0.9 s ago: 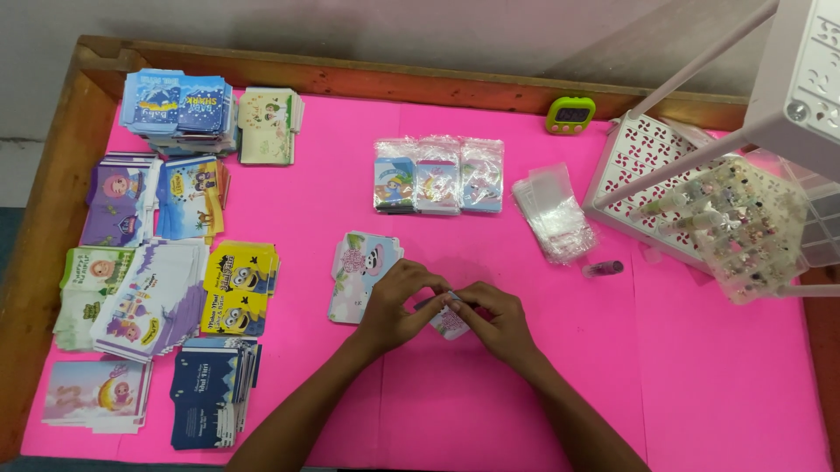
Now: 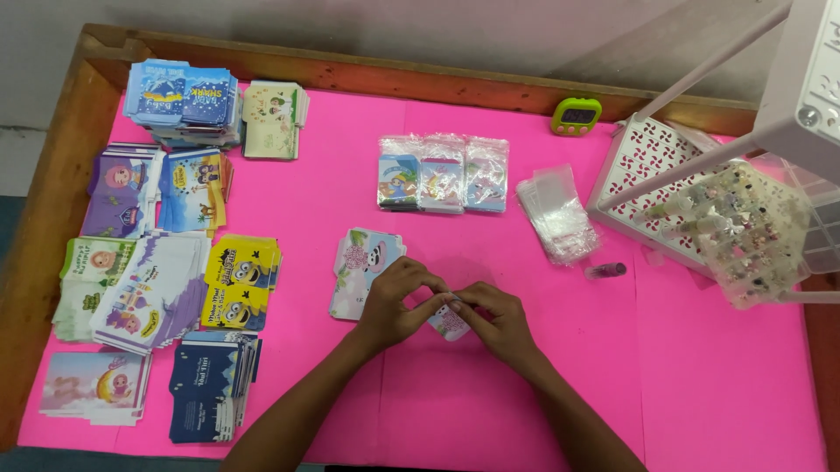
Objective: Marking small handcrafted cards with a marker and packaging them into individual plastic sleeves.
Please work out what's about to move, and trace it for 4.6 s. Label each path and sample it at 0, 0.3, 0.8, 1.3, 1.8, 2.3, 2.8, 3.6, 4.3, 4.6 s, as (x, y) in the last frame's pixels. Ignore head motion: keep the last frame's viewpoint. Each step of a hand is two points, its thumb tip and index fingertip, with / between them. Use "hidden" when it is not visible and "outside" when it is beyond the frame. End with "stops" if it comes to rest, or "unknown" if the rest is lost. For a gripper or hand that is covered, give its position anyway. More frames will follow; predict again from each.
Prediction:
small folded panda card: (449, 320) (449, 320) (452, 315) (457, 335) (425, 284) (469, 277) (473, 277) (473, 270) (470, 279) (491, 268)
clear plastic sleeve: hidden hidden hidden hidden hidden hidden (564, 211) (439, 271) (421, 264) (413, 260)
left hand: (447, 293)/(449, 290) (446, 294)/(447, 292) (446, 284)/(445, 282) (453, 295)/(453, 299) (404, 255)/(406, 260) (443, 280)/(438, 247) (462, 313)/(469, 293) (448, 288)/(444, 258) (433, 272)/(433, 251) (432, 270)/(434, 251)
right hand: (454, 303)/(447, 299) (452, 305)/(443, 300) (458, 299)/(448, 298) (461, 300)/(455, 310) (472, 288)/(466, 290) (481, 272)/(483, 269) (540, 246)/(563, 230) (456, 311)/(449, 290) (475, 279)/(484, 262) (508, 265)/(511, 253)

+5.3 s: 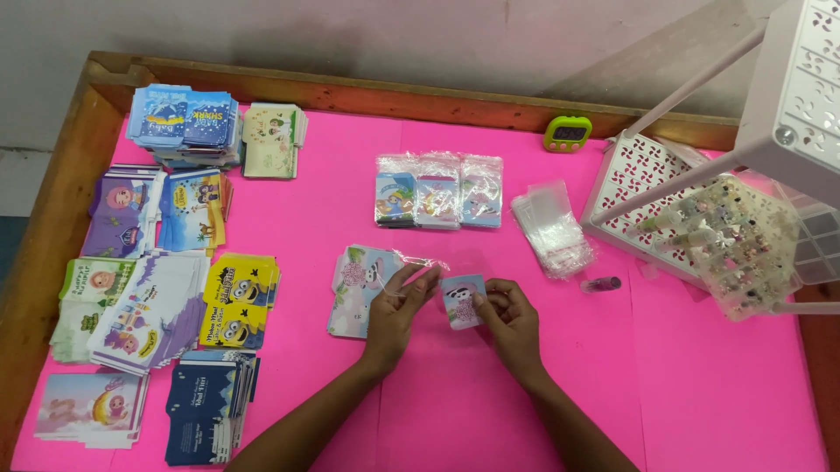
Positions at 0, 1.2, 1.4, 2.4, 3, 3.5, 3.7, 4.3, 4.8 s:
small folded panda card: (465, 302) (446, 290) (449, 287) (448, 287) (447, 282) (451, 283) (451, 284) (458, 286) (441, 283)
clear plastic sleeve: (411, 273) (437, 282) (445, 279) (450, 291) (462, 291) (466, 292) (467, 295) (471, 294) (455, 288)
left hand: (426, 281)/(428, 263) (432, 284)/(425, 271) (435, 285)/(426, 269) (451, 309)/(441, 308) (449, 301)/(442, 310) (445, 299)/(440, 303) (445, 300)/(443, 300) (438, 297)/(431, 279) (414, 278)/(413, 274)
right hand: (475, 296)/(479, 286) (462, 308)/(460, 294) (468, 305)/(467, 292) (470, 306)/(468, 295) (474, 302)/(474, 288) (478, 303)/(481, 296) (472, 306)/(473, 296) (474, 311)/(477, 299) (484, 297)/(478, 301)

